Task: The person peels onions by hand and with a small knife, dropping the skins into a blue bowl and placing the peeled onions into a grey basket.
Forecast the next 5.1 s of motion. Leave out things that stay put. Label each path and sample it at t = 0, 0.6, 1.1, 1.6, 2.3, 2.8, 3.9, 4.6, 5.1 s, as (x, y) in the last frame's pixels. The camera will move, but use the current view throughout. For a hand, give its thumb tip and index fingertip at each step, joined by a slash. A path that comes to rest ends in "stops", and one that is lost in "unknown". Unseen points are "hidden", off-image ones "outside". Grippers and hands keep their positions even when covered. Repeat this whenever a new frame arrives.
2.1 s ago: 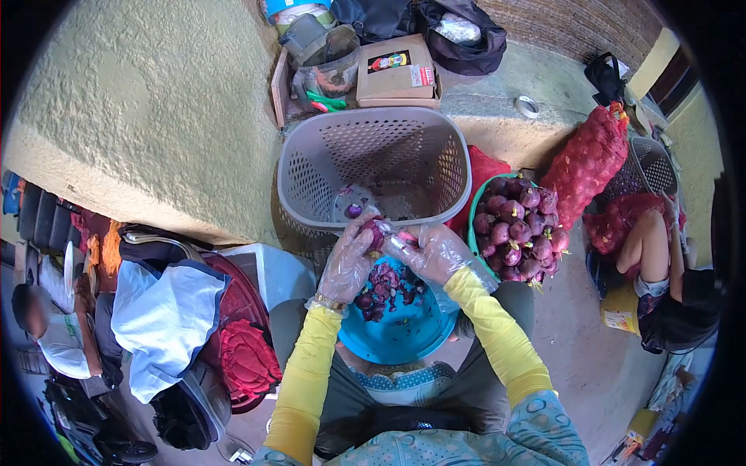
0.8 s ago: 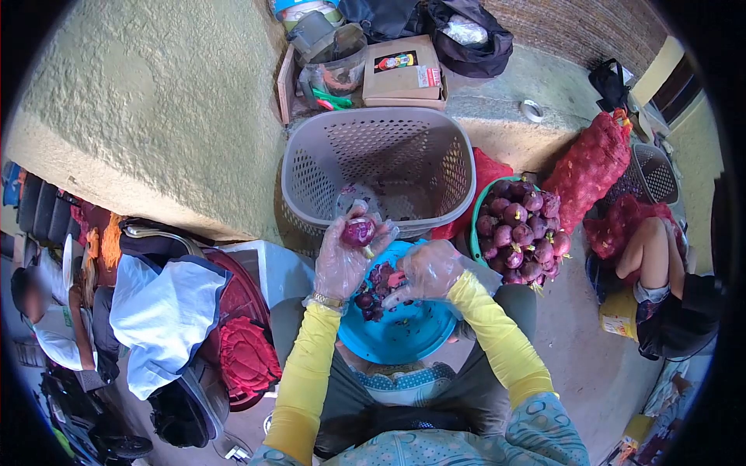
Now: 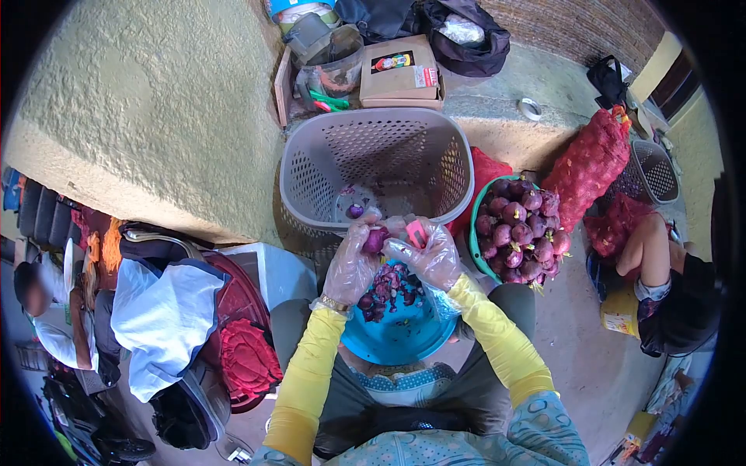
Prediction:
red onion: (374, 241) (362, 234) (374, 235) (386, 241) (390, 244) (389, 244) (390, 246) (360, 232) (355, 224)
pink utility knife: (417, 235) (425, 245) (436, 290) (429, 272) (418, 268) (416, 268) (412, 272) (435, 259) (419, 224)
left hand: (361, 228)/(380, 214) (351, 225)/(364, 208) (381, 247)/(363, 215) (399, 260)/(381, 223) (401, 258)/(382, 222) (400, 258)/(384, 223) (396, 260)/(385, 224) (358, 238)/(361, 210) (364, 235)/(356, 202)
right hand: (387, 245)/(394, 238) (413, 242)/(410, 227) (442, 297)/(431, 267) (431, 293)/(436, 266) (422, 289)/(431, 258) (420, 294)/(429, 259) (412, 295)/(424, 262) (436, 266)/(424, 249) (423, 215)/(407, 212)

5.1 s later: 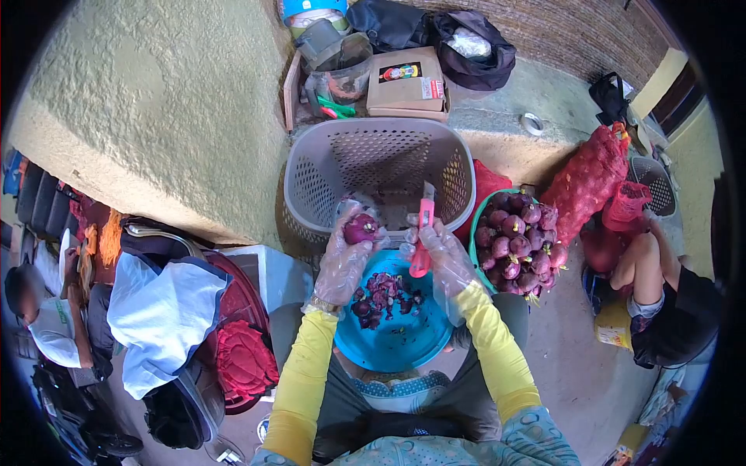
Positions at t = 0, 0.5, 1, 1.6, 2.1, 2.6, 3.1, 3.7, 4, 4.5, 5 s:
red onion: (360, 231) (357, 227) (351, 230) (361, 235) (379, 245) (378, 246) (379, 248) (378, 247) (372, 242) (381, 253) (384, 252)
pink utility knife: (423, 233) (426, 230) (411, 227) (417, 242) (411, 251) (409, 252) (407, 254) (401, 271) (397, 289) (409, 257) (406, 263)
left hand: (369, 242)/(361, 209) (343, 227)/(356, 209) (331, 222)/(350, 209) (345, 228)/(360, 211) (365, 234)/(386, 224) (362, 235)/(384, 227) (361, 237)/(385, 229) (367, 241)/(379, 224) (358, 234)/(370, 223) (369, 235)/(385, 234) (375, 244)/(384, 235)
right hand: (427, 225)/(411, 220) (434, 214)/(417, 207) (417, 228)/(402, 233) (417, 233)/(403, 220) (389, 263)/(404, 245) (386, 265)/(403, 247) (387, 265)/(396, 237) (385, 285)/(406, 276) (384, 311)/(406, 288) (388, 277)/(419, 261) (389, 271)/(416, 262)

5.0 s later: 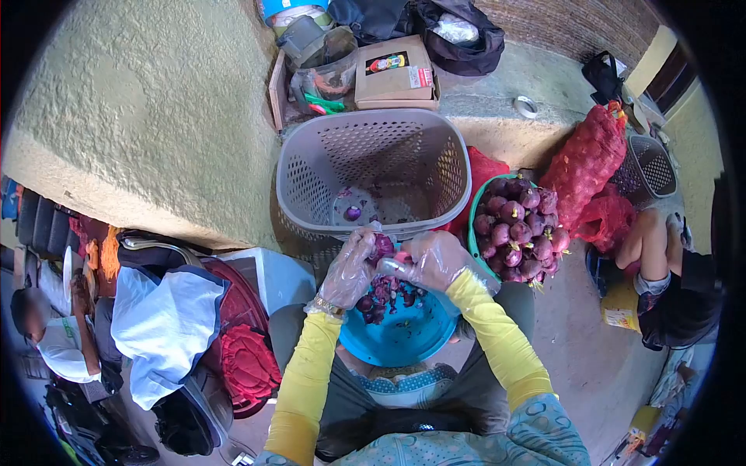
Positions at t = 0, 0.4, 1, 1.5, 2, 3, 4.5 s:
red onion: (379, 247) (371, 249) (372, 252) (372, 251) (359, 244) (368, 245) (372, 250)
pink utility knife: (402, 257) (406, 249) (402, 249) (393, 272) (402, 248) (407, 242) (402, 252)
left hand: (369, 240)/(378, 230) (363, 236)/(371, 227) (367, 236)/(377, 234) (363, 239)/(372, 233) (344, 231)/(365, 225) stops
right hand: (385, 267)/(412, 255) (386, 270)/(412, 251) (387, 267)/(413, 252) (379, 288)/(402, 275) (382, 268)/(411, 252) (384, 260)/(406, 234) (384, 264)/(390, 248)

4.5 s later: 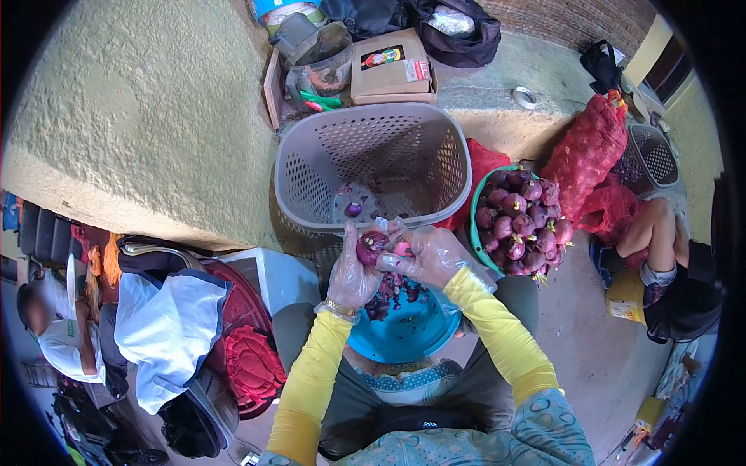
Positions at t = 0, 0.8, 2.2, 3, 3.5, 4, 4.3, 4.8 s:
red onion: (372, 247) (375, 248) (370, 240) (376, 240) (361, 236) (362, 239) (370, 239) (380, 244)
pink utility knife: (402, 248) (397, 264) (408, 237) (412, 237) (403, 250) (409, 238) (408, 236) (403, 237)
left hand: (343, 225)/(381, 226) (362, 235)/(376, 229) (351, 228)/(369, 218) (361, 229)/(374, 222) (345, 223)/(363, 219) (345, 225)/(365, 222) (351, 226)/(370, 215) (366, 232)/(376, 224)
right hand: (385, 262)/(391, 244) (386, 275)/(405, 256) (384, 258)/(398, 232) (393, 239)/(405, 235) (386, 263)/(401, 260) (385, 256)/(399, 243) (381, 257)/(393, 233) (380, 265)/(392, 230)

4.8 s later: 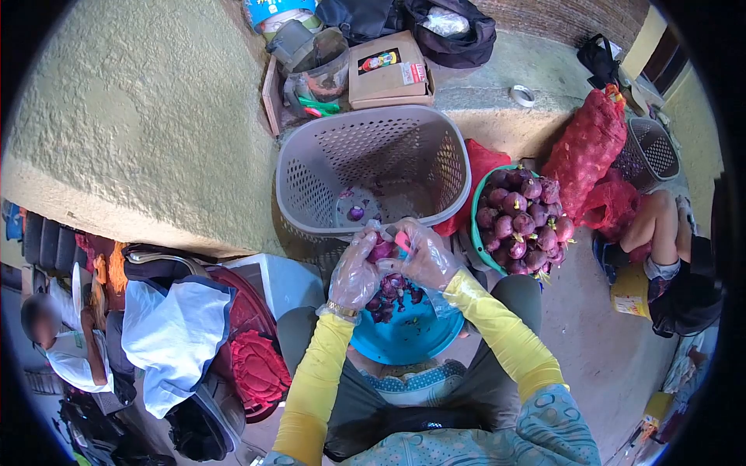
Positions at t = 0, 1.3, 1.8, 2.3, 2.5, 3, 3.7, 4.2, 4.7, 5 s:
red onion: (380, 247) (370, 236) (369, 236) (363, 233) (361, 232) (377, 240) (377, 241) (377, 237) stops
pink utility knife: (402, 240) (417, 232) (416, 230) (418, 232) (419, 224) (413, 234) stops
left hand: (366, 236)/(376, 228) (383, 248)/(361, 217) (383, 250)/(367, 223) (368, 240)/(362, 215) (368, 244)/(359, 217) (385, 259)/(376, 222) (388, 259)/(375, 225) (379, 254)/(372, 223) (372, 242)/(374, 213) (372, 244)/(372, 217)
right hand: (380, 268)/(392, 233) (391, 248)/(388, 228) (404, 224)/(402, 233) (409, 221)/(400, 214) (397, 238)/(412, 218) (396, 255)/(416, 236) (397, 258)/(412, 239) (394, 255)/(411, 237) stops

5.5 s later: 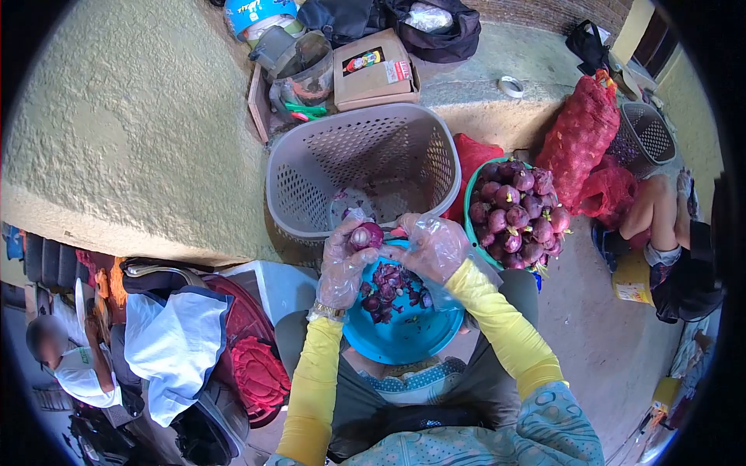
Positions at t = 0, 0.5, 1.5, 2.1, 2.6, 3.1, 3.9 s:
pink utility knife: (399, 232) (397, 235) (390, 239) (391, 239) (398, 239) (402, 242) (393, 276)
left hand: (373, 256)/(359, 220) (373, 255)/(363, 220) (346, 244)/(352, 216) (353, 251)/(352, 222) (362, 252)/(359, 215) (364, 249)/(365, 218) (336, 232)/(354, 220)
right hand: (386, 253)/(401, 232) (388, 254)/(399, 231) (375, 256)/(393, 240) (373, 255)/(389, 240) (375, 246)/(379, 254) (382, 250)/(390, 245) (380, 300)/(401, 275)

